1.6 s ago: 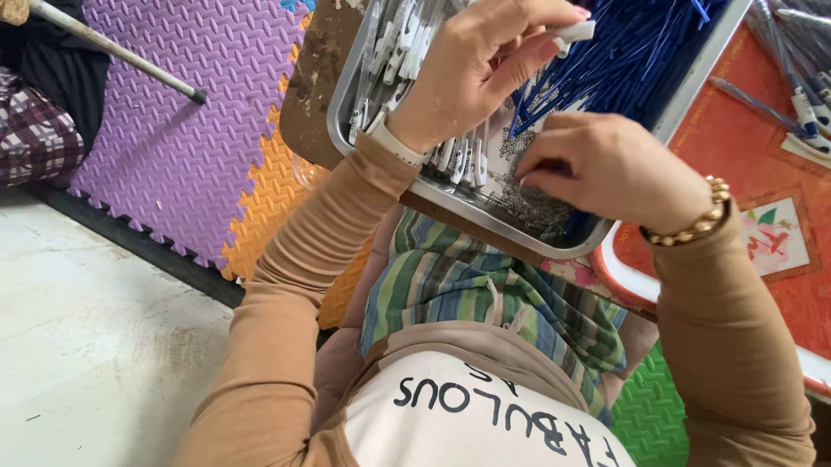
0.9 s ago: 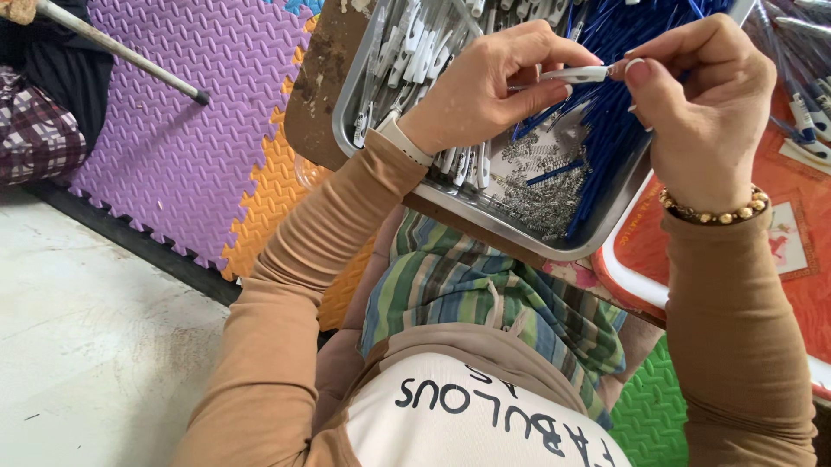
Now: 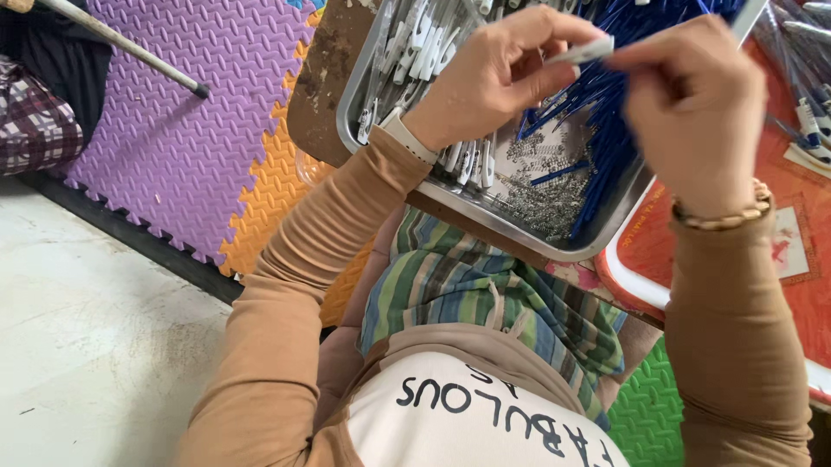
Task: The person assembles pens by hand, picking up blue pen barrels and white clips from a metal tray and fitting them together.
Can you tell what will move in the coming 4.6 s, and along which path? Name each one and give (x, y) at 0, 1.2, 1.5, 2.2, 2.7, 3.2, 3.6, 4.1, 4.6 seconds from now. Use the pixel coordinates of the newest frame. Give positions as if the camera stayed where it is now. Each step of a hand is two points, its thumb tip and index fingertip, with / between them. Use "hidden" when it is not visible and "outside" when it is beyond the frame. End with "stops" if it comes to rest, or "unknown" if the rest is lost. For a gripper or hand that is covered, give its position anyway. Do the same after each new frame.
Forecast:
clear pen barrel with white clip: (574, 54) (558, 31) (564, 43) (565, 46) (568, 62) (572, 64) (562, 75) (557, 69) (564, 69)
thin blue ink refill: hidden (613, 65) (654, 33) (645, 42) (574, 63) hidden hidden hidden hidden
blue plastic pen plunger: hidden (605, 93) hidden hidden hidden (728, 59) (626, 84) (619, 69) (649, 53)
left hand: (579, 75)/(602, 41) (565, 48)/(586, 14) (571, 59)/(592, 32) (570, 61)/(591, 36) (576, 73)/(597, 51) (578, 78)/(602, 53) (588, 103)/(597, 77) (587, 95)/(579, 87) (569, 83)/(610, 54)
right hand: (647, 74)/(617, 56) (592, 74)/(590, 77) (669, 28)/(652, 26) (682, 21)/(655, 33) (611, 49)/(617, 30) (767, 34)/(769, 2) (661, 52)/outside (624, 55)/(631, 48) (659, 44)/(683, 25)

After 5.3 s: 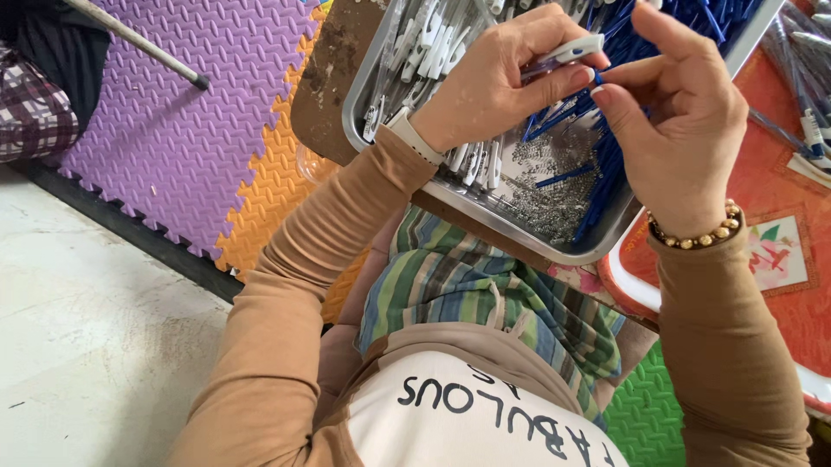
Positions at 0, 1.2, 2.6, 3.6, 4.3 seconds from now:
clear pen barrel with white clip: (564, 54) (568, 62) (592, 75) (614, 65) (620, 68)
blue plastic pen plunger: (599, 77) (651, 58) (643, 65) hidden hidden
left hand: (588, 76)/(601, 66) (590, 84)/(605, 63) (582, 86)/(617, 57) (585, 90)/(620, 51) (580, 91)/(605, 70)
right hand: (597, 83)/(644, 15) (712, 47)/(722, 65) (674, 36)/(691, 70) (682, 35)/(691, 66) (686, 37)/(683, 69)

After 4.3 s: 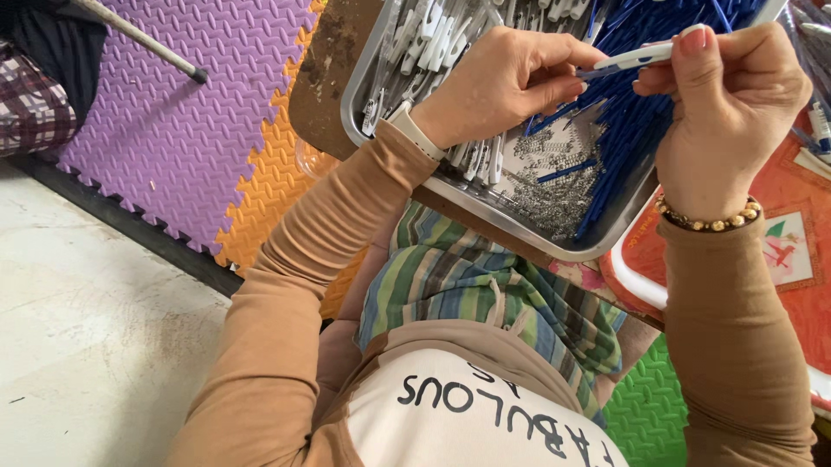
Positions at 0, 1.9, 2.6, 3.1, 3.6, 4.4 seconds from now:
clear pen barrel with white clip: (626, 61) outside stops
clear pen barrel with white clip: hidden hidden hidden hidden (508, 156) (571, 59)
left hand: (585, 86)/(610, 64) (575, 35)/(585, 41) (520, 55)/(511, 63) (500, 153)/(498, 156) (520, 163)/(511, 168) (573, 62)/(584, 46)
right hand: (695, 30)/(691, 62) (792, 51)/(784, 41) (609, 74)/(602, 78) (608, 90)/(591, 71) (550, 189)/(553, 183) (583, 123)/(579, 116)

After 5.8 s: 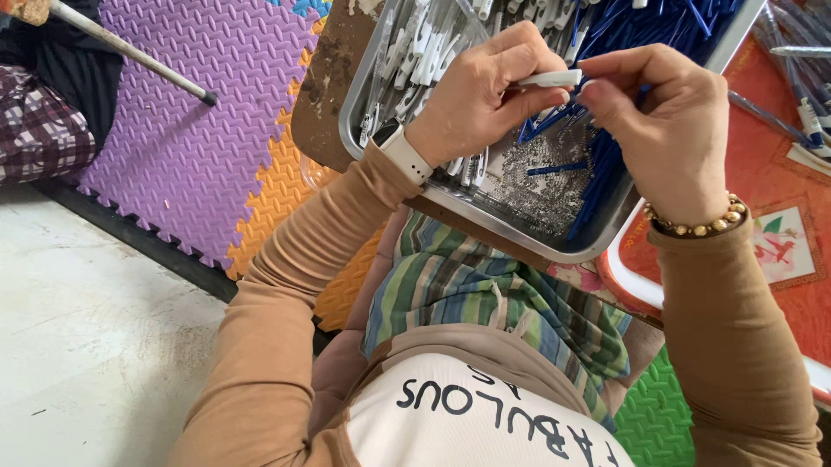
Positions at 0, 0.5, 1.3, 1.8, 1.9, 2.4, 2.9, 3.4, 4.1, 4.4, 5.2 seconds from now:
clear pen barrel with white clip: (543, 80) (542, 70) (549, 79) (548, 81) (549, 79) (549, 53) (551, 52) (547, 47) (554, 64) stops
thin blue ink refill: hidden hidden hidden hidden hidden hidden hidden (609, 59) (685, 43) (694, 39) hidden
blue plastic pen plunger: (644, 88) (663, 89) (665, 94) (649, 96) (696, 79) hidden hidden hidden hidden hidden (658, 74)
left hand: (564, 97)/(561, 86) (561, 90)/(569, 69) (561, 98)/(585, 65) (561, 99)/(585, 69) (560, 96)/(584, 65) (549, 68)/(579, 21) (552, 68)/(581, 20) (546, 66)/(575, 19) (552, 82)/(585, 43) stops
right hand: (591, 79)/(586, 72) (599, 69)/(606, 77) (617, 55)/(608, 53) (608, 62)/(619, 80) (663, 41)/(661, 59) (599, 73)/(596, 69) (604, 70)/(607, 77) (598, 72)/(597, 41) (800, 18)/(750, 30) (809, 21)/(759, 74) (646, 92)/(605, 25)

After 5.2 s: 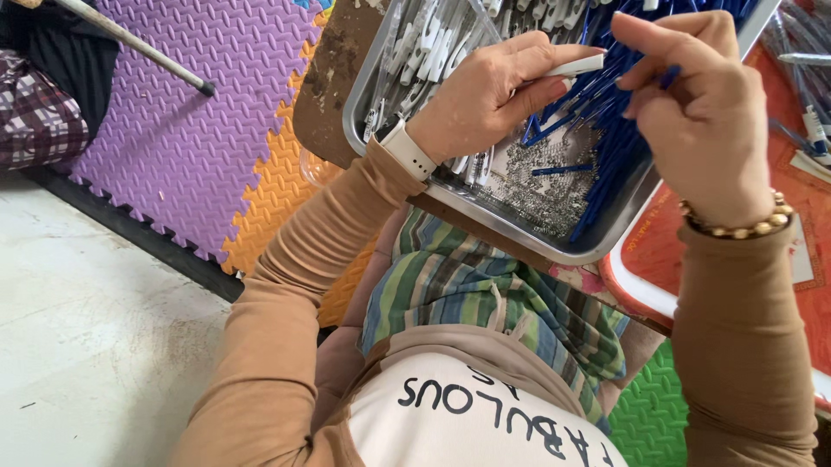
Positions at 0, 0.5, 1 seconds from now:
blue plastic pen plunger: (669, 78) (676, 56) (656, 58)
right hand: (655, 96)/(617, 27) (634, 67)/outside (682, 39)/(703, 38)

